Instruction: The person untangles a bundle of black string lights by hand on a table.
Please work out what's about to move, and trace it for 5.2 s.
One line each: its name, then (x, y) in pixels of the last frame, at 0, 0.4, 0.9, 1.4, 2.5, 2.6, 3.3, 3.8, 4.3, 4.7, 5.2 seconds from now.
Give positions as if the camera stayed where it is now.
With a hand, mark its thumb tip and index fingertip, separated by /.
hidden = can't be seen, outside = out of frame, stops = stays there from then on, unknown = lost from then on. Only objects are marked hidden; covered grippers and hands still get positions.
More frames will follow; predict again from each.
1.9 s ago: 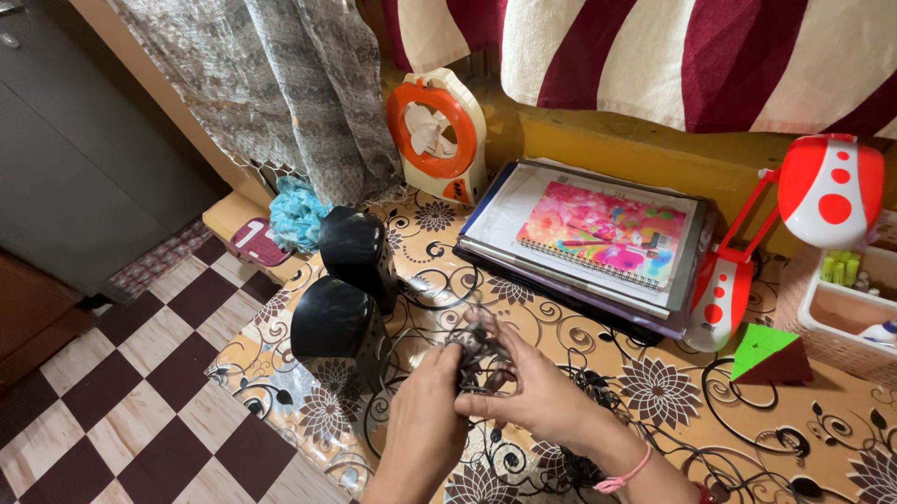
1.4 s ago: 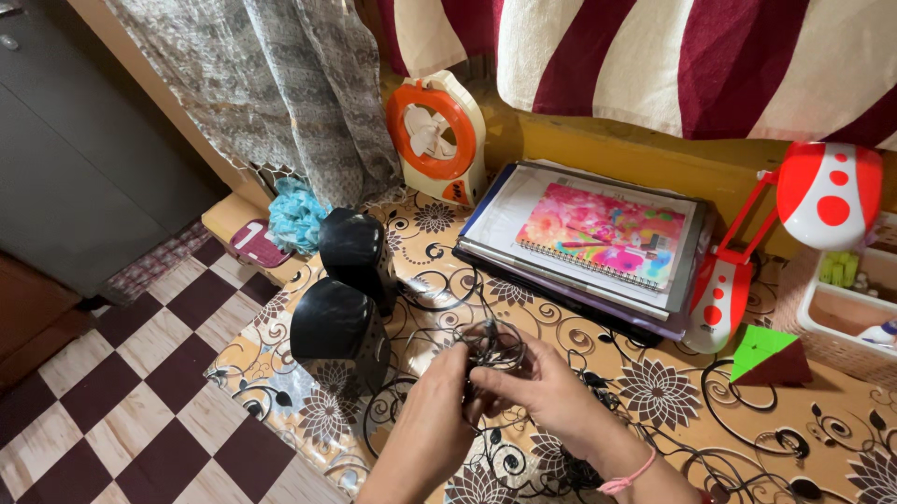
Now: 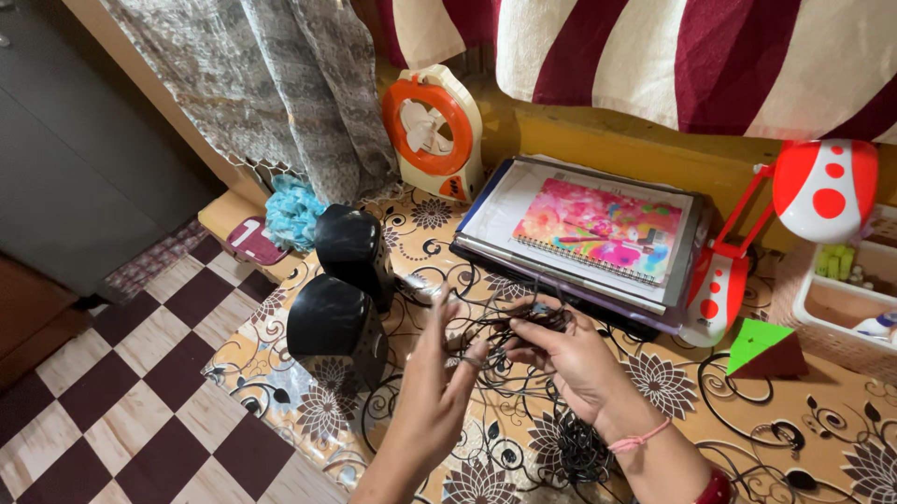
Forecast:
loose black cable bundle: (513, 336) (507, 321) (521, 337) (527, 361) (502, 304) (499, 300) (457, 321) (446, 315) (433, 289) (445, 297) (467, 327)
tangled black string lights: (580, 445) (580, 445) (580, 445) (580, 445) (580, 445) (580, 445) (580, 445) (557, 431) (540, 445) (542, 456) (518, 447)
left hand: (483, 343)/(442, 280) (492, 347)/(478, 310) (481, 374)/(461, 365) (457, 357)/(460, 356) (459, 385)/(454, 385) (457, 380)/(453, 377) (454, 298)/(446, 297) (443, 304)/(437, 305) (415, 279)/(402, 272) (430, 292)/(417, 281) (453, 321)/(450, 302)
right hand: (520, 321)/(515, 307) (497, 325)/(492, 295) (528, 328)/(525, 311) (535, 361)/(525, 343) (506, 304)/(500, 285) (502, 302)/(495, 281) (462, 349)/(476, 278) (548, 411)/(519, 356) (513, 421)/(473, 365) (519, 410)/(489, 404) (546, 334)/(522, 301)

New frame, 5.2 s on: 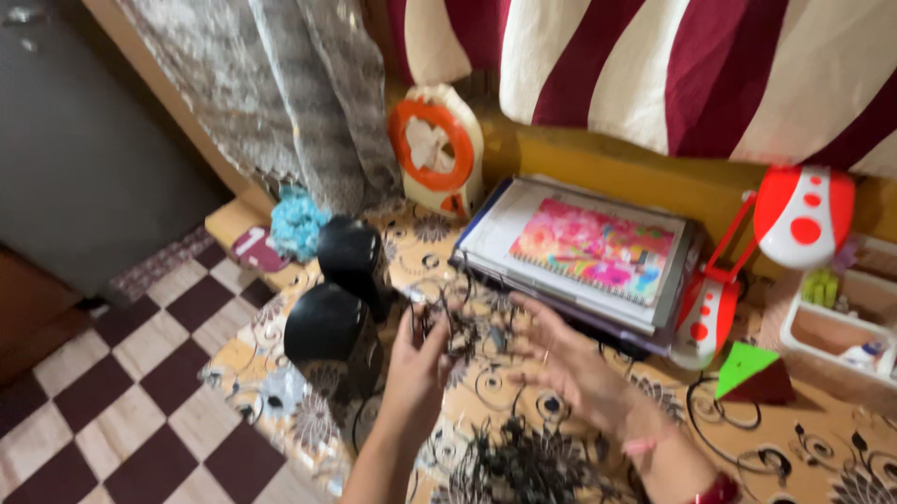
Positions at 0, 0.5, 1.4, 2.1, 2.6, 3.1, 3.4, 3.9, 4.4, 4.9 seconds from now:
loose black cable bundle: (455, 325) (471, 360) (486, 371) (446, 370) (450, 366) (463, 383) (466, 402) (512, 392) (503, 400) (511, 384)
left hand: (442, 319)/(440, 301) (450, 356)/(451, 345) (460, 351)/(471, 332) (392, 328)/(414, 320) (427, 327)/(405, 313) (421, 380)/(430, 354) (422, 394)/(436, 348) (470, 372)/(436, 327) (475, 352)/(488, 358) (502, 394)/(503, 385)
right hand: (529, 332)/(509, 303) (499, 369)/(491, 340) (553, 381)/(546, 372) (529, 337)/(517, 323) (494, 401)/(472, 392) (482, 348)/(479, 339) (485, 357)/(497, 353) (521, 344)/(499, 344) (536, 338)/(498, 329) (520, 330)/(511, 269)

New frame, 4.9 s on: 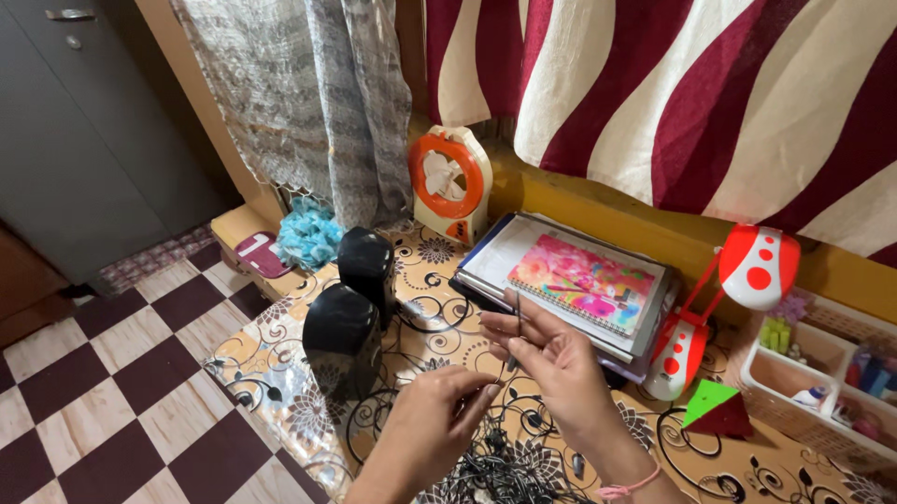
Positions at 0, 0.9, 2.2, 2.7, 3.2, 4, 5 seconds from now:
loose black cable bundle: (502, 385) (497, 387) (489, 425) (486, 428) (494, 429) (516, 409) (526, 408)
left hand: (495, 390)/(495, 386) (501, 326)/(496, 332) (497, 364)/(488, 370) (494, 367)/(486, 372) (481, 351)/(488, 361) (508, 368)/(515, 377) (531, 410)/(525, 401)
right hand: (513, 340)/(510, 291) (527, 344)/(506, 316) (511, 415)/(482, 392) (509, 397)/(481, 393) (519, 387)/(492, 384) (546, 354)/(517, 336) (544, 348)/(531, 323)

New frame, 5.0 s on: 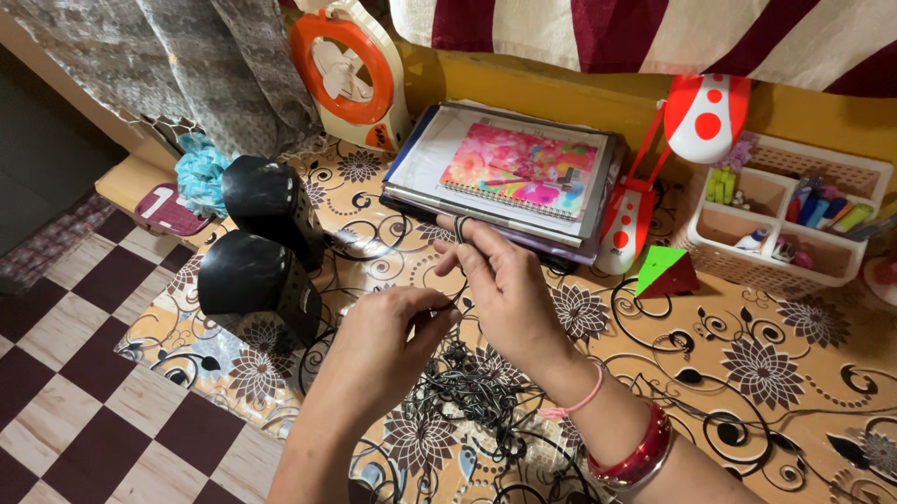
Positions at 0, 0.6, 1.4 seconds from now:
loose black cable bundle: (451, 315) (422, 317) (426, 313)
left hand: (457, 317)/(451, 307) (412, 272)/(407, 270) (396, 268)/(408, 271)
right hand: (460, 244)/(444, 218) (442, 288)/(423, 291) (434, 283)/(408, 296)

